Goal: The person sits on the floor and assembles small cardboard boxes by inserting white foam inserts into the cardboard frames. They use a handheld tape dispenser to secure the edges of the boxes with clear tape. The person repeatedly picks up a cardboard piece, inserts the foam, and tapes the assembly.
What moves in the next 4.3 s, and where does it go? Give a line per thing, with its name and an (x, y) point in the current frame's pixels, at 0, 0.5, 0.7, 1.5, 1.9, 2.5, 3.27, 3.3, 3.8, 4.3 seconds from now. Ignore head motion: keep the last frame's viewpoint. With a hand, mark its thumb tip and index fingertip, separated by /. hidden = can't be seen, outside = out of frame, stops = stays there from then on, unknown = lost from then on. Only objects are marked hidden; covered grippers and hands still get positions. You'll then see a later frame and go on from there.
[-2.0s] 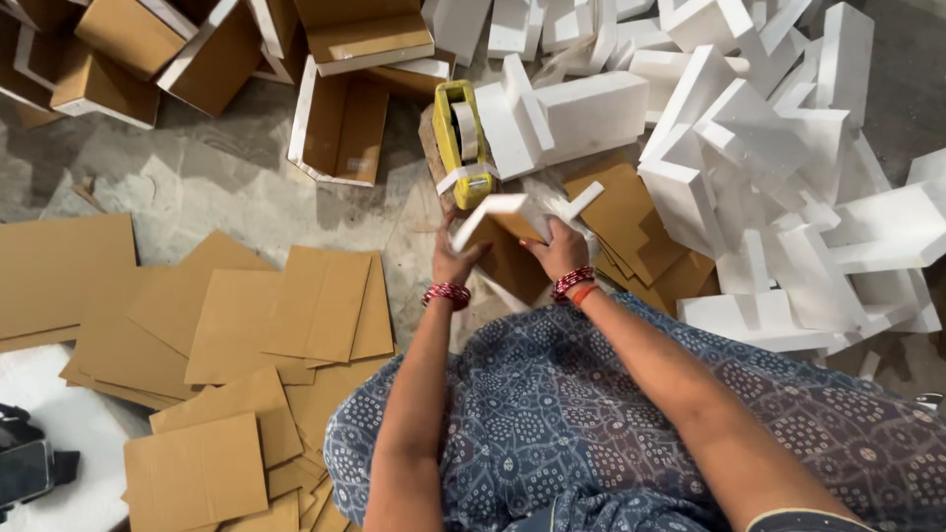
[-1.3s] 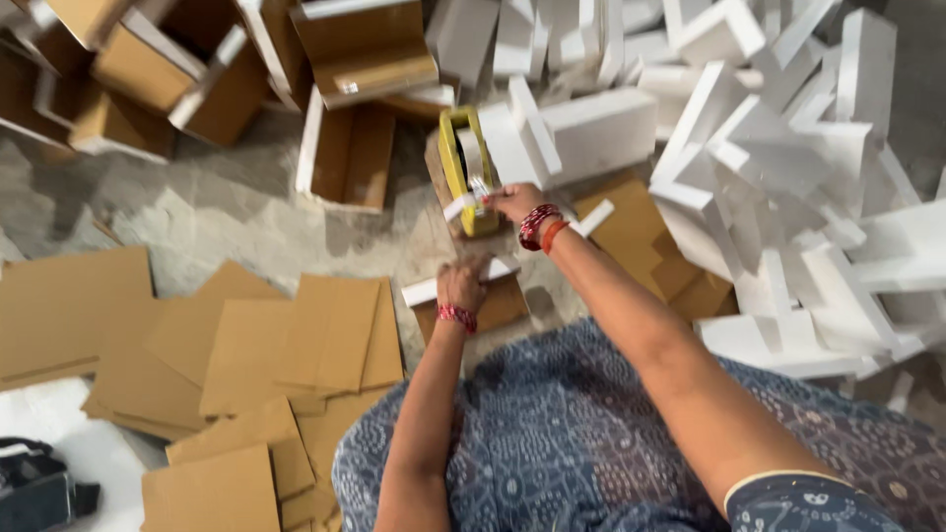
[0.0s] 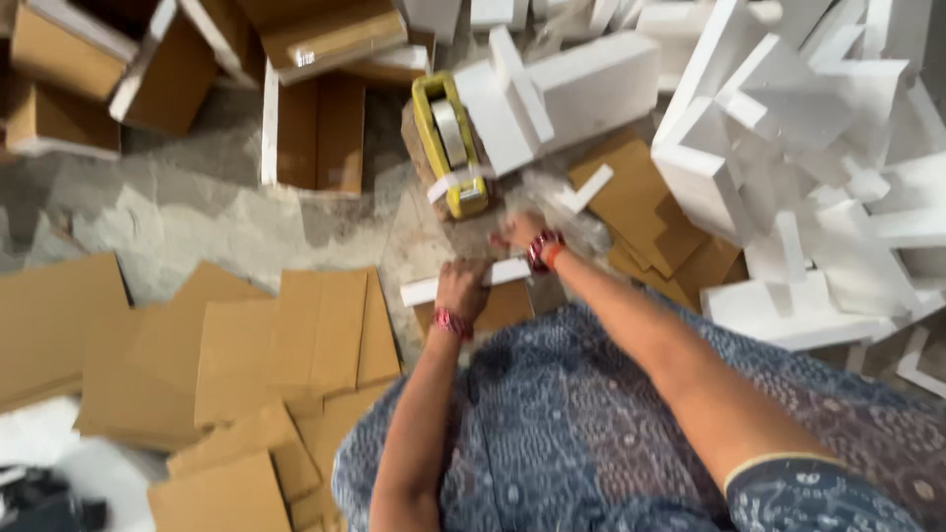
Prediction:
white foam corner piece lined with cardboard: (473, 296) (473, 303) (470, 290) (522, 268) (547, 259) (548, 254) (554, 256) (556, 260) (550, 275) hidden
small brown cardboard sheet: (319, 330) (319, 330) (319, 330) (319, 330) (319, 330) (319, 330) (319, 330) (319, 330) (319, 330) (334, 317)
small brown cardboard sheet: (377, 328) (377, 328) (377, 328) (377, 328) (377, 328) (377, 328) (377, 328) (377, 328) (377, 328) (381, 302)
left hand: (482, 280)/(489, 262) (489, 287)/(491, 266) (488, 281)/(488, 260) (491, 271)/(481, 243) (501, 263)/(497, 238) (505, 263)/(496, 241) (507, 261)/(495, 234) (506, 263)/(499, 235) (505, 277)/(492, 259) (412, 281)/(371, 263)
right hand: (483, 238)/(506, 240) (496, 242)/(500, 239) (507, 263)/(500, 252) (472, 188)/(486, 192) (510, 277)/(508, 278) (513, 241)/(518, 243) (513, 234)/(522, 234) (515, 233)/(524, 234) (548, 263)/(547, 259) (666, 102)/(689, 18)

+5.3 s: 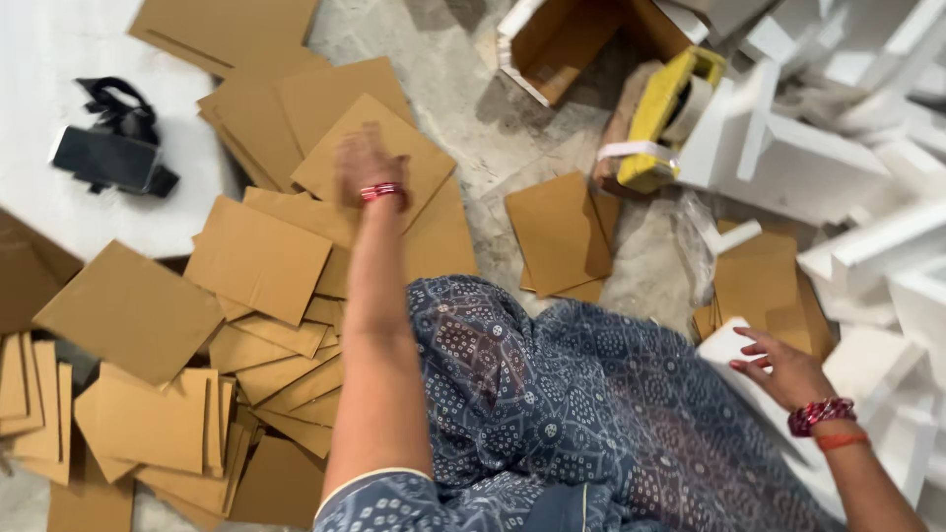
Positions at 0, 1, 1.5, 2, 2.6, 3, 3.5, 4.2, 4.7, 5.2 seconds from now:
white L-shaped foam insert: (746, 369) (757, 395) stops
small brown cardboard sheet: (557, 232) (551, 255) (872, 291) (787, 276) stops
small brown cardboard sheet: (599, 222) (595, 241) outside (913, 314) stops
square brown cardboard sheet: (372, 166) (449, 195) (395, 131) (581, 239) (558, 274) (543, 274) (558, 247) (427, 233) stops
stack of rectangular cardboard sheets: (340, 103) (393, 126) (331, 72) (561, 178) (596, 205) (584, 202) (835, 299) (643, 268) (583, 284) (589, 266)
left hand: (406, 167)/(368, 139) (393, 198)/(367, 182) (348, 183)/(327, 163) (520, 250)/(517, 234) (534, 269)/(540, 240) (538, 262)/(531, 252) (527, 259)/(529, 257) (529, 244)/(522, 204) (539, 271)/(533, 253) (540, 286)/(536, 280)
right hand: (733, 368)/(737, 332) (571, 274)/(592, 260) (892, 322)/outside (612, 313)/(623, 284) (632, 306)/(643, 280) (590, 326)/(611, 295) (856, 351)/(871, 330) (685, 317)/(703, 287) (625, 310)/(630, 293) (635, 286)/(656, 261)

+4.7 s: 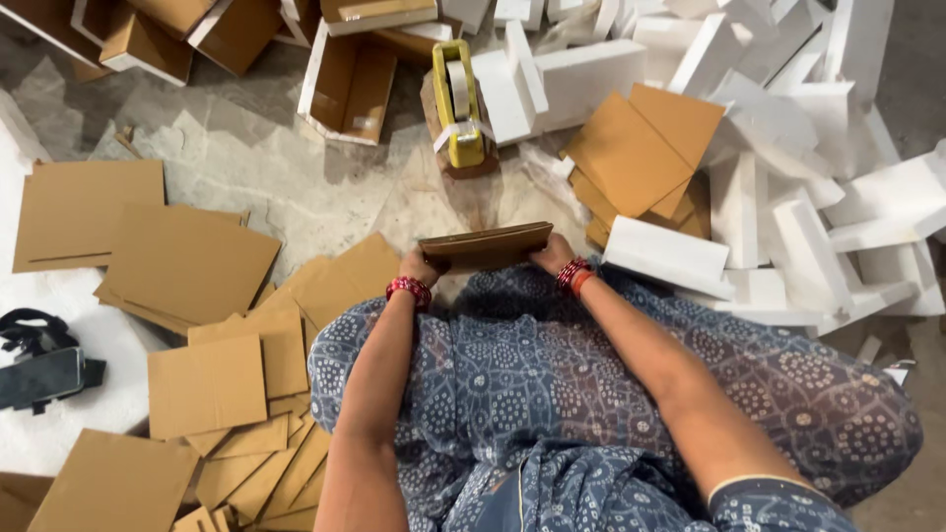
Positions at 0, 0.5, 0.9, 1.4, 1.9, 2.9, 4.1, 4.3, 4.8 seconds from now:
white L-shaped foam insert: (667, 259) (667, 259) (641, 259) (657, 259) (567, 238) (502, 247) (495, 228) stops
small brown cardboard sheet: (627, 154) (627, 154) (627, 154) (627, 154) (627, 154) (627, 154) (612, 159) (597, 188) (557, 163)
stack of rectangular cardboard sheets: (485, 247) (480, 231) (450, 247) (498, 223) (488, 237) (481, 222) (468, 195) stops
left hand: (446, 258)/(435, 247) (452, 267)/(448, 266) (445, 282)/(442, 278) (491, 259)/(489, 234) (476, 258)/(481, 192) (456, 223)/(454, 196) (464, 230)/(467, 202) stops
right hand: (527, 248)/(523, 233) (523, 225)/(529, 198) (634, 255)/(622, 212) (665, 275)/(661, 233) (593, 234)/(590, 209) (519, 236)/(510, 230) (618, 167)/(627, 122) (611, 193)/(618, 159) (599, 166)/(601, 158)

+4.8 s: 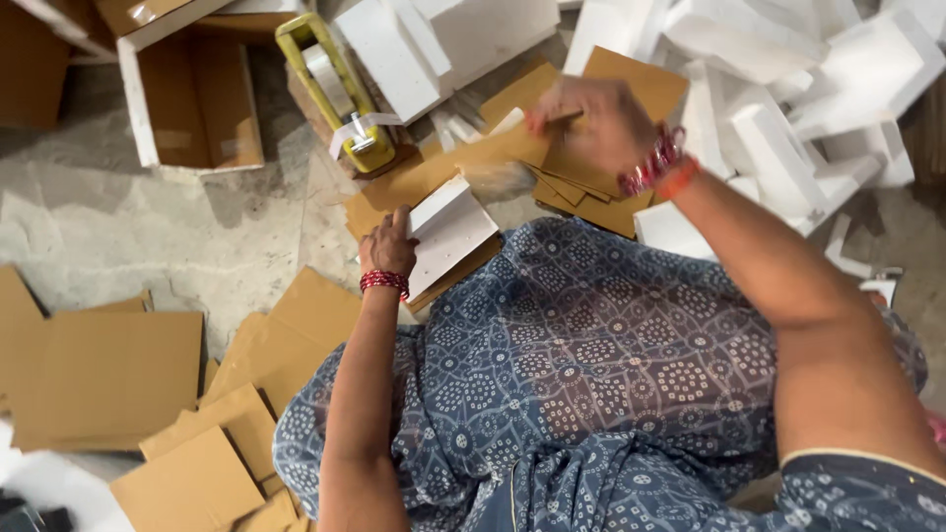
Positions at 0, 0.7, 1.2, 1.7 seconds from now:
white L-shaped foam insert: (448, 233) (453, 217) (431, 209) (440, 195)
small brown cardboard sheet: (495, 152) (493, 286) (442, 257) (452, 244)
left hand: (413, 242)/(407, 216) (421, 239)/(411, 210) (431, 225)/(416, 207) (431, 259)/(413, 204)
right hand: (545, 142)/(544, 132) (529, 272)/(516, 246) (450, 212)/(447, 214) (464, 193)/(453, 159)

